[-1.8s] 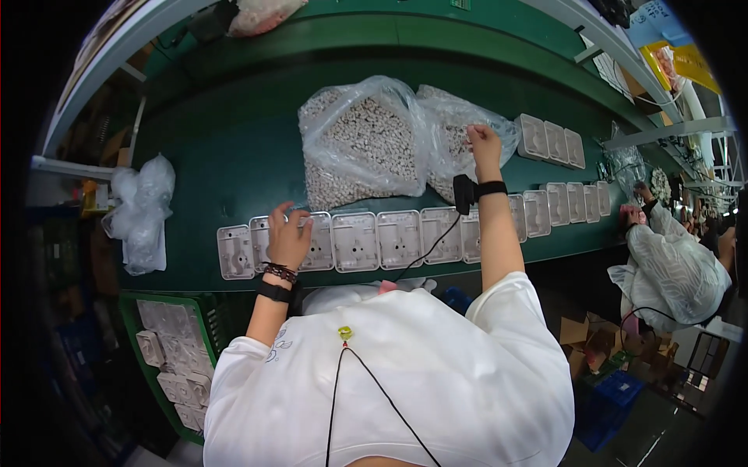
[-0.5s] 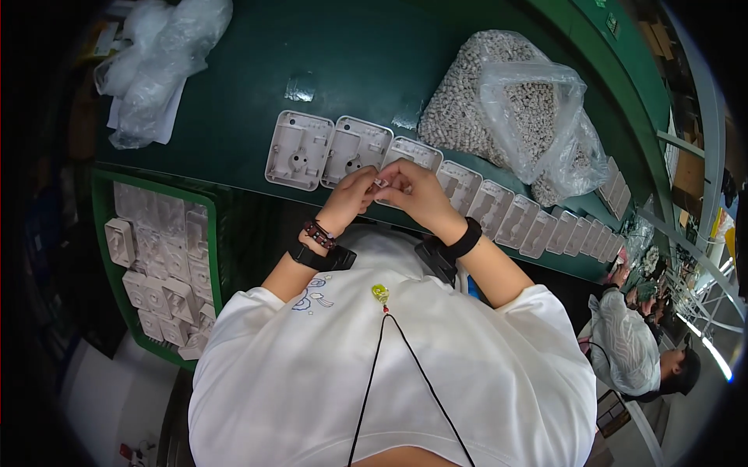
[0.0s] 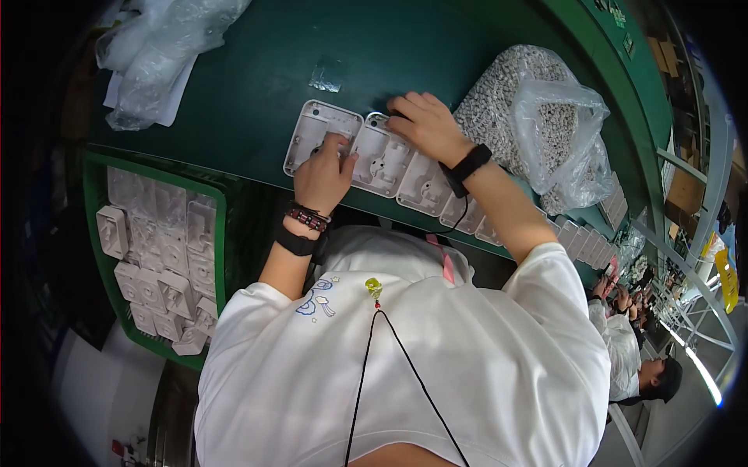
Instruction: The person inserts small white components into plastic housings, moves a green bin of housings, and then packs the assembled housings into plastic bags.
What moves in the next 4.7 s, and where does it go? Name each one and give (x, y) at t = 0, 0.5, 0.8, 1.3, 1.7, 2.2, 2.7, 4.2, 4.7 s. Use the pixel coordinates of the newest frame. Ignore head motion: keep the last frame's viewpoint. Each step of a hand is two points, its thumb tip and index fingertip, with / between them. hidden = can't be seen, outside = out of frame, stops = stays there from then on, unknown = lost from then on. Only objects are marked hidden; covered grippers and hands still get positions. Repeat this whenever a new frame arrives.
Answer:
white plastic housing: (321, 139) (321, 139) (321, 139) (321, 139) (321, 139) (309, 148) (315, 144) (447, 148) (447, 148)
white plastic housing: (491, 229) (491, 229) (491, 229) (491, 229) (491, 229) hidden hidden (537, 200) (564, 219)
white plastic housing: (531, 221) (531, 221) (531, 221) (531, 221) (531, 221) hidden hidden (559, 212) (583, 230)
small white component: (379, 173) (343, 163) (323, 158) (319, 154) (316, 150) hidden hidden hidden hidden
left hand: (353, 154)/(346, 151) (343, 163)/(340, 148) (332, 168)/(336, 141) (329, 179)/(338, 145) (315, 157)/(313, 151) (293, 149)/(286, 127) (297, 146)/(291, 126) (390, 126)/(367, 108) (396, 123)/(374, 103)
right hand: (401, 130)/(397, 125) (390, 124)/(377, 124) (386, 117)/(365, 112) (337, 178)/(332, 172) (324, 155)/(324, 148) (314, 115)/(312, 115) (377, 101)/(369, 90) (531, 205)/(539, 199) (554, 215)/(558, 210)

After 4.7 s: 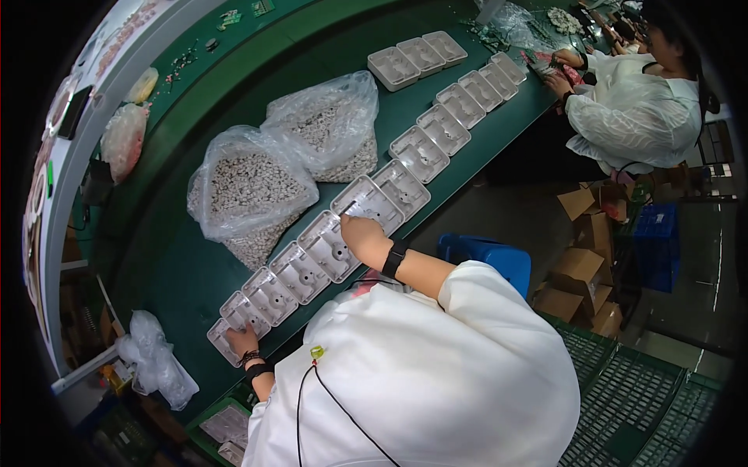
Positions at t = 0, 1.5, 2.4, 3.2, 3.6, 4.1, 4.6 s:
white plastic housing: (270, 295) (270, 295) (319, 262) (296, 255) (295, 269) (297, 268) (358, 90)
white plastic housing: (299, 272) (299, 272) (350, 232) (332, 213) (330, 232) (336, 231) (416, 65)
white plastic housing: (331, 245) (453, 120) (453, 120) hidden hidden hidden hidden
white plastic housing: (368, 208) (471, 105) (471, 105) hidden hidden hidden hidden
left hand: (248, 323)/(233, 328) (263, 331)/(246, 339) (290, 304)/(273, 301) (253, 306)/(252, 305) (251, 313)/(250, 311) (251, 308)/(248, 307) (253, 310)/(240, 313)
right hand: (352, 231)/(351, 224) (361, 236)/(347, 224) (334, 251)/(335, 245) (312, 241)/(318, 231) (310, 257)/(317, 247) (313, 258)/(318, 248) (385, 81)/(390, 78)

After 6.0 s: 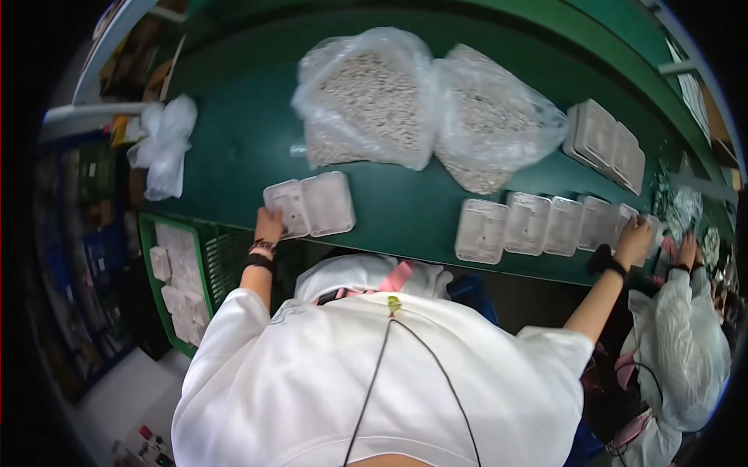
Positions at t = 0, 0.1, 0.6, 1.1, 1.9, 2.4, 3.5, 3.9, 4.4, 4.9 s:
white plastic housing: (288, 209) (287, 212) (310, 205) (352, 199) (548, 176) (575, 192) (578, 204) (572, 188) stops
white plastic housing: (327, 204) (327, 204) (344, 203) (396, 200) (594, 199) (609, 210) stops
white plastic housing: (626, 226) (626, 211) stops
white plastic housing: (482, 231) (482, 231) (482, 231) (482, 231) (482, 231) (482, 231) (482, 231) (482, 231) (482, 231) (528, 204)
left hand: (279, 207)/(268, 210) (279, 207)/(269, 213) (298, 201)/(289, 197) (335, 199)/(333, 201) (421, 206)/(421, 192) (417, 222)/(417, 208) (420, 222)/(423, 207) (458, 235)/(464, 219) (532, 192)/(513, 188) (535, 207)/(522, 193)
right hand: (629, 220)/(633, 219) (572, 210)/(576, 196) (334, 208)/(345, 208) (371, 202)/(375, 201) (576, 190)/(575, 190) (597, 195)/(603, 200) (593, 248)/(585, 256) (624, 242)/(614, 250) (659, 247)/(655, 251) (660, 236)/(659, 235)

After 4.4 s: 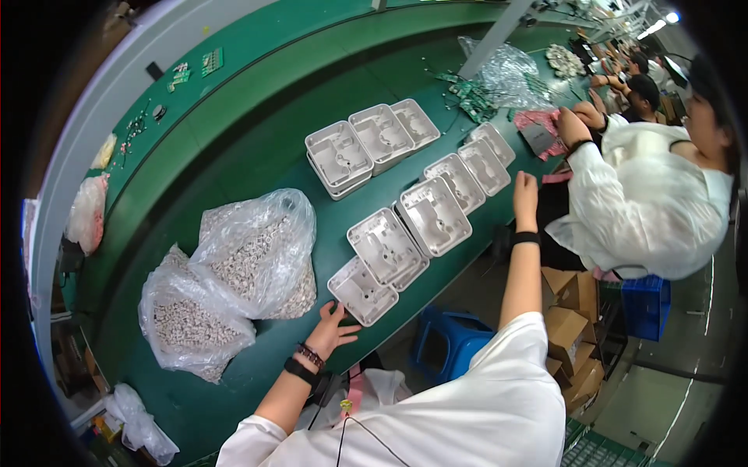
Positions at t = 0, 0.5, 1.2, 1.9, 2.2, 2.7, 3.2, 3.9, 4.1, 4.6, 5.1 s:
white plastic housing: (362, 291) (366, 299) (348, 277) stops
white plastic housing: hidden hidden hidden hidden hidden outside outside outside outside outside (266, 405)
white plastic housing: hidden hidden hidden hidden hidden outside outside outside outside outside (187, 447)
left hand: (344, 305)/(339, 305) (362, 306)/(349, 299) (348, 291)/(332, 276) (346, 378)/(341, 363) outside/(295, 460) outside outside outside outside outside (200, 459)/(172, 459)
right hand: (519, 174)/(522, 177) (517, 153)/(517, 151) (506, 146)/(509, 141) (389, 337)/(385, 335) (319, 439)/(315, 439) outside outside outside outside outside (274, 402)/(280, 389)

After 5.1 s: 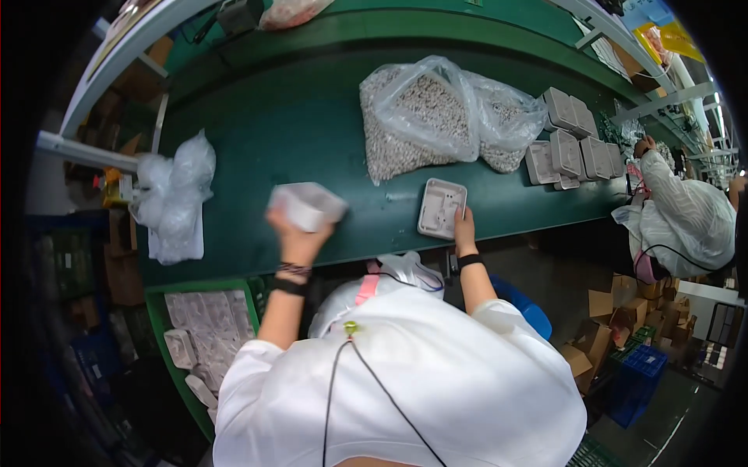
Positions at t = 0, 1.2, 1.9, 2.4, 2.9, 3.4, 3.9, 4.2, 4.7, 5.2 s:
white plastic housing: (443, 209) (460, 242) hidden hidden hidden hidden (459, 212) (459, 212) (466, 212) hidden
white plastic housing: (307, 205) (405, 253) (381, 261) (360, 268) (360, 268) (360, 268) (360, 268) (360, 268) (409, 198) hidden
white plastic housing: (216, 401) (216, 401) (191, 411) (168, 348) (225, 338) (255, 274) (336, 230) (346, 214) (367, 214) (367, 214)
white plastic housing: (180, 348) (180, 348) (180, 348) (180, 348) (195, 364) (190, 364) (226, 237) (314, 228) (338, 213) (390, 215)
left hand: (322, 225)/(278, 203) (237, 299)/(234, 292) (196, 414)/(188, 420) (184, 362)/(174, 359) (192, 356)/(183, 358) (195, 360)/(184, 360) (225, 263)/(221, 249) (298, 238)/(311, 232) (321, 233)/(312, 207) (315, 263)/(306, 246)
right hand: (456, 209)/(460, 205) (412, 237)/(418, 220) (304, 259)/(288, 246) (183, 345)/(160, 329) (230, 305)/(233, 299) (296, 244)/(303, 237) (375, 220)/(386, 216) (380, 213)/(388, 208) (428, 215)/(450, 197) (458, 223)/(470, 213)

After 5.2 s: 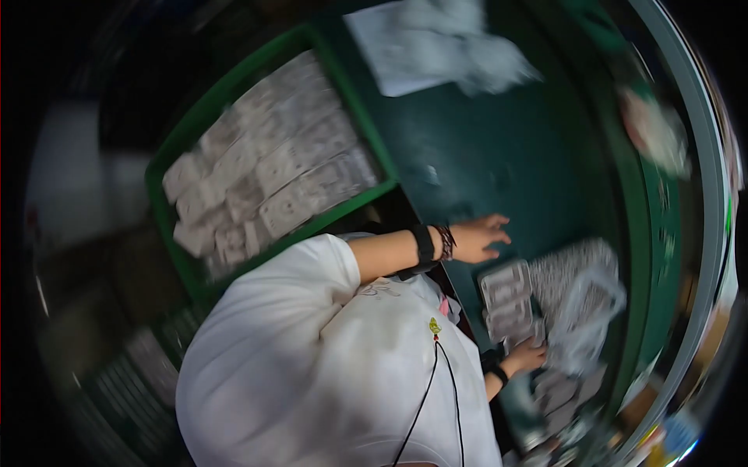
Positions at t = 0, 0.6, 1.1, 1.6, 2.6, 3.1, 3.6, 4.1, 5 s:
white plastic housing: hidden (195, 212) (204, 179) (306, 177) (511, 207) (535, 221) (530, 234) (473, 271) (453, 264)
white plastic housing: (175, 183) (175, 183) (175, 183) (170, 179) (170, 146) (501, 118) (504, 183) (465, 225) (440, 225)
left hand: (491, 252)/(503, 236) (212, 224)/(193, 194) (219, 205)/(206, 165) (210, 171)/(194, 147) (163, 150)/(159, 153) (477, 98)/(461, 76) (482, 213)/(475, 203) (440, 235)/(448, 223) (222, 247)/(213, 232)
right hand: (533, 336)/(542, 341) (379, 188)/(374, 178) (268, 188)/(262, 170) (326, 179)/(332, 175) (517, 215)/(510, 214) (527, 236)/(550, 230) (522, 252)/(545, 245) (461, 244)/(472, 225) (438, 201)/(446, 188)

